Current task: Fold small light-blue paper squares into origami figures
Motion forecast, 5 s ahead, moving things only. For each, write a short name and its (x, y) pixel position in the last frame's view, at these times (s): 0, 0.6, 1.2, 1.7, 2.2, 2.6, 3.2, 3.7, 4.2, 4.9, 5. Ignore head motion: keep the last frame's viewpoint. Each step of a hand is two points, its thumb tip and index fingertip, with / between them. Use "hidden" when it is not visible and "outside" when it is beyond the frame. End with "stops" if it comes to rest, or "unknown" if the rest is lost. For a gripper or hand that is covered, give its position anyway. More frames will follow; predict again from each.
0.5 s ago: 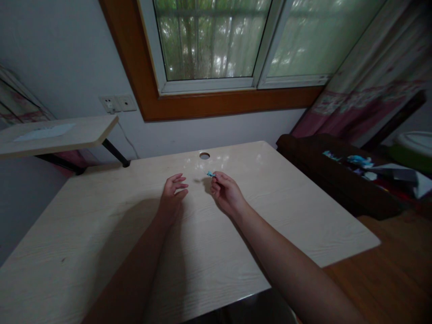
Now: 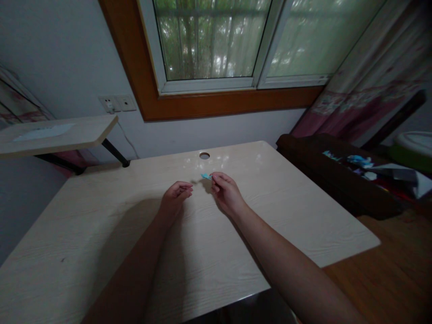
small light-blue origami figure: (206, 176) (195, 186) stops
right hand: (214, 177)/(211, 177) (205, 181)/(201, 183) (200, 186)/(199, 185) (199, 188)/(198, 187) (200, 188)/(199, 188) (198, 190)/(197, 188) (200, 188)/(199, 188) (199, 192)/(197, 190) stops

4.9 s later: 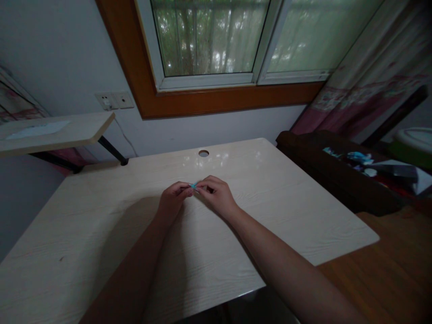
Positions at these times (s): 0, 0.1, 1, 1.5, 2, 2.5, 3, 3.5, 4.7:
left hand: (193, 189)/(193, 188) (193, 189)/(193, 189) (195, 190)/(193, 190) (194, 191)/(194, 192) (194, 190)/(193, 192) (190, 185)/(189, 188) (188, 184)/(186, 181) (186, 186)/(187, 182) (191, 187)/(190, 186)

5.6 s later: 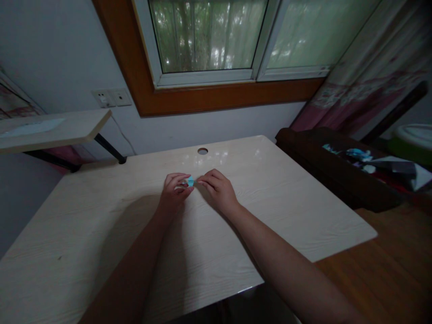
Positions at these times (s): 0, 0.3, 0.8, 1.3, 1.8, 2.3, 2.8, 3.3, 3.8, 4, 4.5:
small light-blue origami figure: (190, 182) (190, 182) (191, 182) (190, 181) (197, 172) (198, 169) (188, 181) (198, 173) (202, 169) (201, 168) (197, 170)
left hand: (192, 187)/(190, 178) (193, 188)/(190, 178) (193, 188)/(190, 177) (195, 190)/(191, 177) (179, 181)/(175, 173) (178, 181)/(174, 174) (174, 180)/(170, 175) (175, 180)/(170, 174) (176, 180)/(171, 174) (177, 180)/(173, 175) (178, 181)/(175, 177)

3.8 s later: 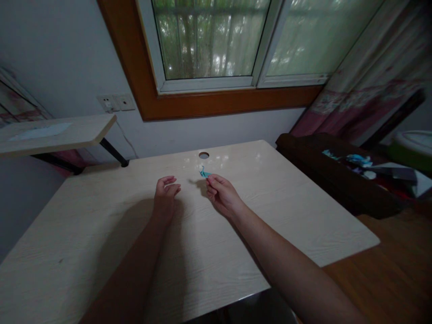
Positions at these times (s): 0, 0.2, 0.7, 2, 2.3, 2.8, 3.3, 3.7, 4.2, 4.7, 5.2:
small light-blue origami figure: (205, 174) (203, 172) (200, 174) (235, 176) (249, 172) (247, 177) stops
left hand: (178, 184)/(173, 178) (179, 184)/(175, 179) (180, 185)/(177, 181) (179, 187)/(178, 183) (178, 187)/(178, 183) (178, 187)/(177, 184) (190, 195)/(189, 179) (188, 232)/(191, 199) (191, 236)/(190, 203) stops
right hand: (209, 178)/(207, 180) (209, 177)/(207, 177) (209, 178)/(207, 179) (245, 180)/(240, 178) (258, 177)/(254, 176) (254, 182)/(252, 180) (236, 201)/(231, 189) (214, 225)/(205, 193) (200, 238)/(191, 201) stops

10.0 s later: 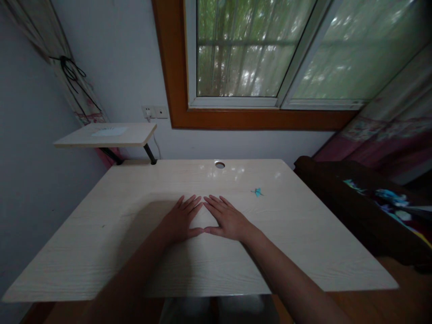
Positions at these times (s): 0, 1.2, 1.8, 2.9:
left hand: (202, 231)/(204, 205) (203, 231)/(204, 205) (201, 229)/(204, 205) (187, 206)/(191, 205)
right hand: (207, 233)/(204, 204) (207, 234)/(204, 203) (208, 228)/(204, 203) (253, 192)/(256, 182)

